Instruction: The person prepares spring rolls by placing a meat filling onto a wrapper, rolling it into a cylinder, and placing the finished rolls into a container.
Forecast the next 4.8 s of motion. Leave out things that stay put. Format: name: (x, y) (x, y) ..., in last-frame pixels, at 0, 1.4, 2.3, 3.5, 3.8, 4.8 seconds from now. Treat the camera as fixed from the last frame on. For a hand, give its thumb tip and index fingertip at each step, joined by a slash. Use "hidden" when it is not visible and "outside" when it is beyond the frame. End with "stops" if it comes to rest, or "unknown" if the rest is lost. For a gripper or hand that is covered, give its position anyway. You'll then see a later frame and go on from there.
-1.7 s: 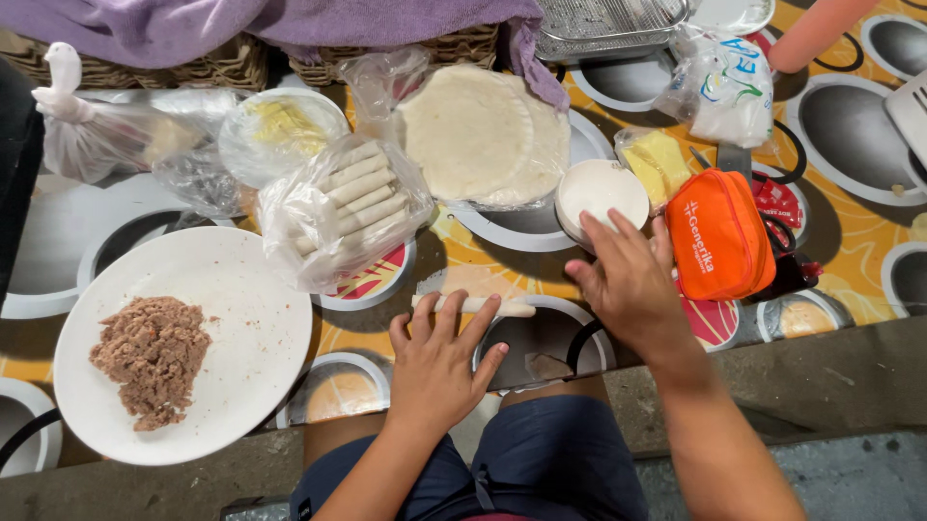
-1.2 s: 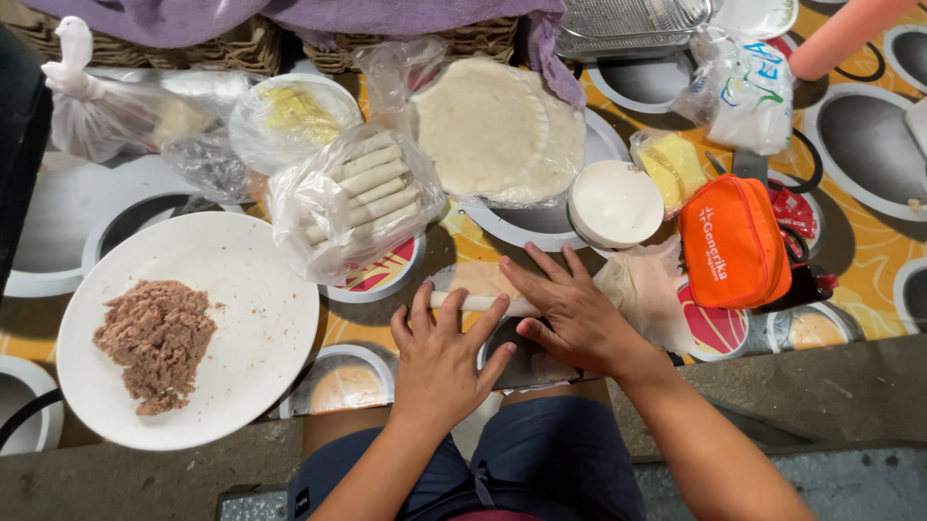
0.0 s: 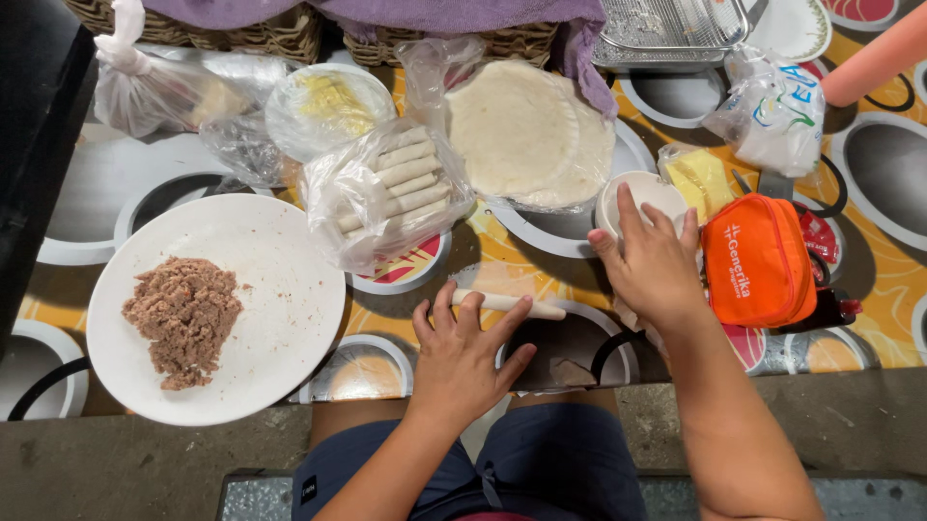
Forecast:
rolled spring roll: (507, 304) (513, 299) (512, 273) (471, 345) (471, 296) (458, 266)
left hand: (530, 348)/(529, 301) (464, 306)/(480, 279) (462, 290)/(476, 249) (541, 404)/(521, 329) (541, 298)/(523, 235) (314, 224)/(278, 195)
right hand: (589, 231)/(623, 181) (549, 316)/(553, 299) (559, 286)/(555, 276) (563, 331)/(555, 314) (583, 316)/(572, 303) (481, 275)/(468, 241)

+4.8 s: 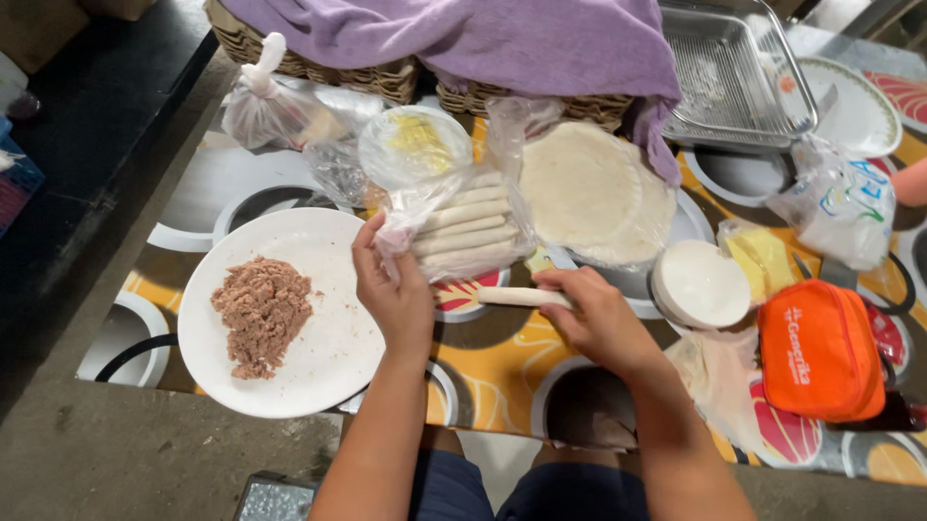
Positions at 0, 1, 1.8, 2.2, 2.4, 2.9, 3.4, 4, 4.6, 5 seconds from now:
rolled spring roll: (524, 297) (479, 206) hidden hidden hidden hidden hidden hidden hidden hidden
thin round spring roll wrapper: (582, 188) (582, 188) (582, 188) (587, 172) (579, 186) (740, 171) (626, 363) (565, 314) (536, 348) (528, 344)
left hand: (405, 239)/(384, 209) (434, 245)/(398, 196) (515, 273)/(503, 232) (554, 170)/(554, 150) (571, 201)/(570, 176) (615, 229)/(606, 190) (633, 315)/(637, 277) (485, 315)/(515, 302) (491, 386)/(496, 353) (468, 346)/(473, 334)
right hand: (545, 308)/(538, 275) (485, 220)/(479, 205) (552, 217)/(553, 210) (574, 191)/(573, 191) (600, 179)/(596, 180) (792, 187)/(805, 179) (650, 294)/(649, 267) (630, 368)/(636, 355) (588, 324)/(598, 306) (593, 312)/(604, 307)

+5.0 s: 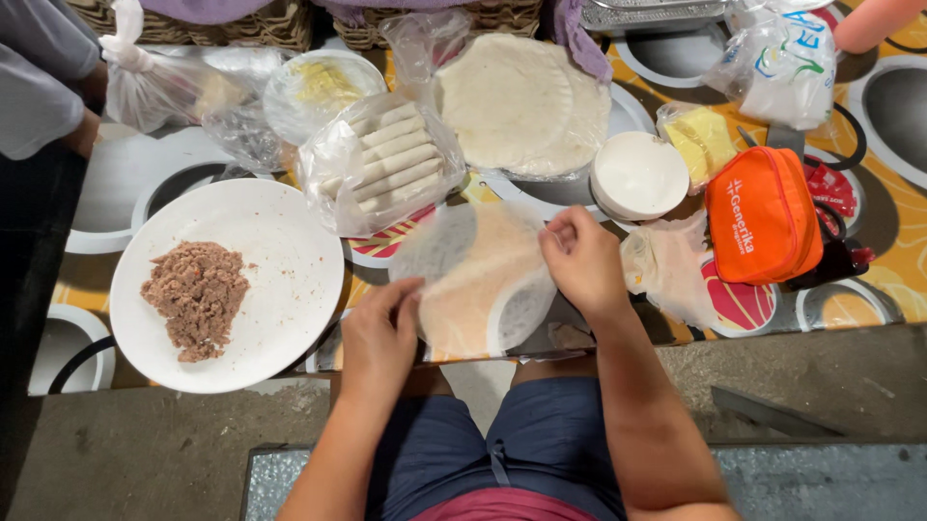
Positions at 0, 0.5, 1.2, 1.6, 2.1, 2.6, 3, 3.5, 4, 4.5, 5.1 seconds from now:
torn piece of spring roll wrapper: (671, 269) (671, 269) (691, 277) (681, 330) (567, 360) (539, 400) (534, 436) (550, 430) (510, 397) (510, 403) (524, 404)
left hand: (414, 296)/(416, 282) (427, 295)/(426, 270) (427, 281)/(423, 260) (531, 331)/(533, 288) (566, 359)/(572, 362) (550, 406)/(539, 407) (560, 420)/(524, 429) (569, 425)/(538, 432) (506, 335)/(548, 338) (506, 347)/(524, 290) (538, 387)/(538, 402)
right hand: (541, 235)/(552, 229) (562, 279)/(560, 269) (724, 283)/(726, 278) (761, 296)/(719, 253) (592, 354)/(584, 316) (529, 376)/(531, 374) (542, 359)/(546, 354) (593, 330)/(591, 334) (682, 245)/(718, 218) (504, 374)/(499, 351) (680, 287)/(679, 284)

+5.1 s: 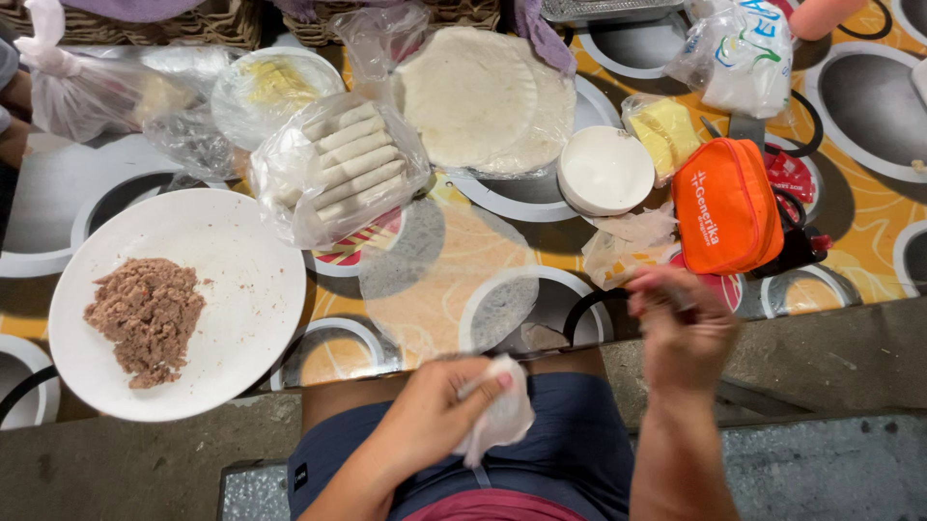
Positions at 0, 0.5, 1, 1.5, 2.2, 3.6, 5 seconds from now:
torn piece of spring roll wrapper: (495, 407) (492, 396) (449, 305) (447, 314) (446, 313) (457, 307) (457, 307)
left hand: (507, 390)/(509, 403) (497, 396)/(520, 355) (412, 298)/(387, 260) (412, 355)/(413, 342) (374, 321)/(375, 301) (432, 329)/(396, 278) (425, 324)/(386, 282)
right hand: (643, 281)/(642, 278) (555, 372)/(506, 307) (495, 278)/(500, 248) (463, 361)/(459, 350) (498, 290)/(502, 283) (137, 401)/(101, 377) (191, 382)/(163, 348)

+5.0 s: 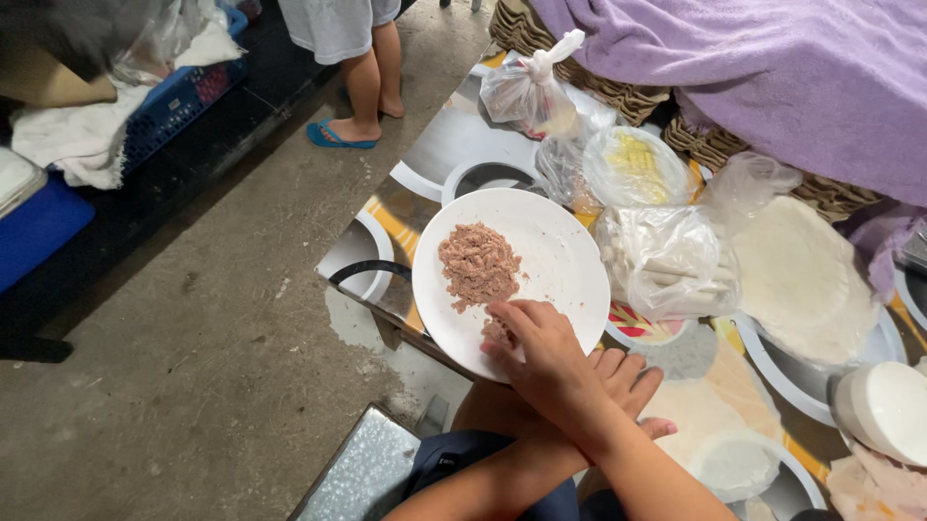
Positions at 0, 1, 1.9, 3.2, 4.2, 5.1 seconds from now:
small portion of meat filling: (497, 330) (503, 317) (679, 417) (671, 409) (684, 421) (705, 434)
left hand: (671, 431)/(651, 372) (665, 424)/(649, 363) (645, 396)/(663, 372) (667, 425)/(679, 402) (684, 436)/(694, 413) (707, 454)/(712, 418)
right hand: (489, 346)/(494, 311) (523, 350)/(492, 322) (682, 430)/(688, 404) (672, 427)/(685, 408) (692, 438)/(702, 426) (712, 458)/(727, 425)

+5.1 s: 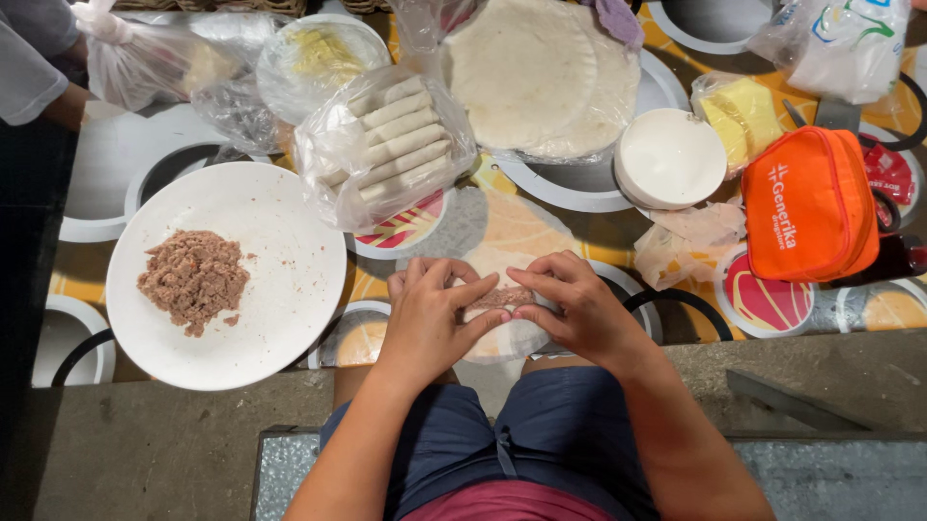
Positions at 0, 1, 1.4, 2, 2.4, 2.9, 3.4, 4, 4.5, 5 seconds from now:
small portion of meat filling: (501, 298) (536, 289) (541, 289) (538, 292) (495, 300) (495, 300) (471, 301) (466, 303) (480, 302) (492, 297)
left hand: (503, 320)/(494, 283) (543, 313)/(532, 269) (546, 313)/(536, 283) (542, 300)/(537, 288) (473, 332)/(463, 274) (453, 315)/(466, 285) (461, 317)/(460, 296) (460, 311)/(462, 296) (463, 314)/(465, 293) (469, 320)/(463, 290)
right hand: (518, 316)/(509, 280) (556, 302)/(546, 275) (563, 297)/(551, 280) (552, 298)/(544, 281) (564, 251)/(569, 229) (342, 340)/(313, 314) (475, 317)/(473, 296) (471, 308)/(470, 302) (495, 319)/(492, 292) (518, 315)/(514, 278)

